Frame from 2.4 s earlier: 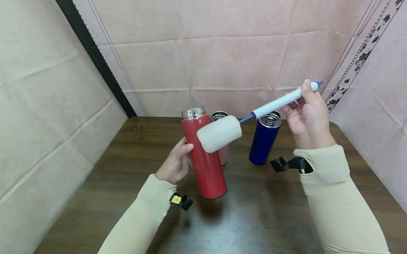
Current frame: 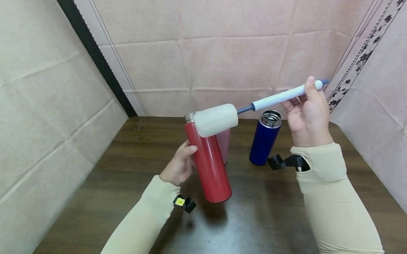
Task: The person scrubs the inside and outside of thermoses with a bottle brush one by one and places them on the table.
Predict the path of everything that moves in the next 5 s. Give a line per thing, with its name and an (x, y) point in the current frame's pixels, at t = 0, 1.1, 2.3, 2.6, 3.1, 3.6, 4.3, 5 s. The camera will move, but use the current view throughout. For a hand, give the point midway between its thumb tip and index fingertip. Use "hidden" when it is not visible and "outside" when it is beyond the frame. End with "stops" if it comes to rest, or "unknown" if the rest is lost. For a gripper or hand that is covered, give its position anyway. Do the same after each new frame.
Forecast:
red thermos: (209, 158) (193, 144) (205, 153) (210, 157) (206, 151) (194, 143) (182, 136) (178, 135)
sponge bottle brush with light blue handle: (260, 104) (255, 150) (263, 110) (266, 101) (257, 102) (255, 115) (257, 147) (262, 145)
left hand: (200, 142) (185, 129) (199, 140) (204, 143) (196, 137) (184, 130) (170, 123) (164, 122)
right hand: (310, 81) (283, 110) (313, 82) (319, 80) (305, 85) (300, 95) (294, 118) (298, 120)

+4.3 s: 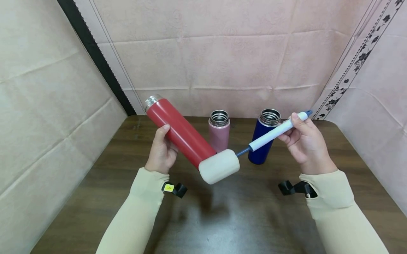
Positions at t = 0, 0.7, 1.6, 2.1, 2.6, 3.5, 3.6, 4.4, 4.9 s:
red thermos: (181, 135) (177, 134) (173, 135) (170, 134) (170, 135) (173, 134) (174, 133) (173, 134) hidden
sponge bottle brush with light blue handle: (256, 145) (260, 143) (262, 143) (266, 145) (271, 143) (273, 138) (273, 138) (278, 130) hidden
left hand: (170, 121) (164, 121) (162, 123) (160, 125) (164, 128) (171, 128) stops
right hand: (293, 117) (297, 119) (305, 122) (311, 125) (318, 125) (320, 118) (321, 118) (328, 111) unknown

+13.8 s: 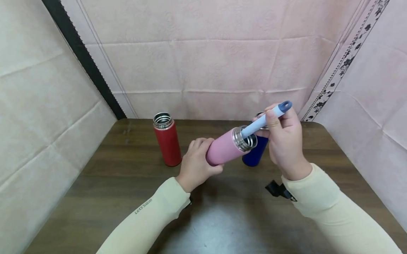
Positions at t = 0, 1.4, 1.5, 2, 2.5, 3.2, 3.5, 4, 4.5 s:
pink thermos: (228, 147) (219, 153) (219, 152) (228, 153) (226, 155) (224, 158) (224, 157) (221, 159) (223, 160)
sponge bottle brush with light blue handle: (245, 133) (257, 132) (256, 132) (246, 137) (245, 141) (266, 130) (273, 126) (282, 122) (290, 120)
left hand: (217, 154) (210, 161) (211, 161) (219, 161) (218, 164) (215, 166) stops
right hand: (267, 109) (300, 102) (298, 102) (259, 116) (271, 110) (306, 95) (315, 88) (328, 85) (336, 82)

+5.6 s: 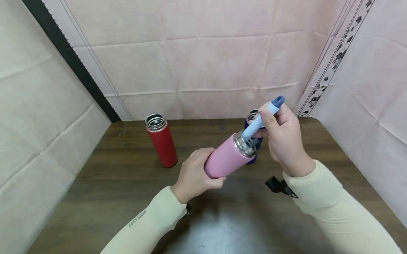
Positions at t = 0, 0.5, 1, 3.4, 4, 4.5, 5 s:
pink thermos: (230, 156) (222, 152) (220, 153) (201, 155) (208, 155) (213, 159) (208, 155)
sponge bottle brush with light blue handle: (246, 136) (239, 136) (238, 137) (309, 108) (281, 115) (282, 109) (291, 105)
left hand: (219, 166) (216, 163) (213, 164) (191, 163) (197, 163) stops
right hand: (263, 108) (251, 114) (264, 102) (367, 77) (330, 83) (334, 80) (345, 80)

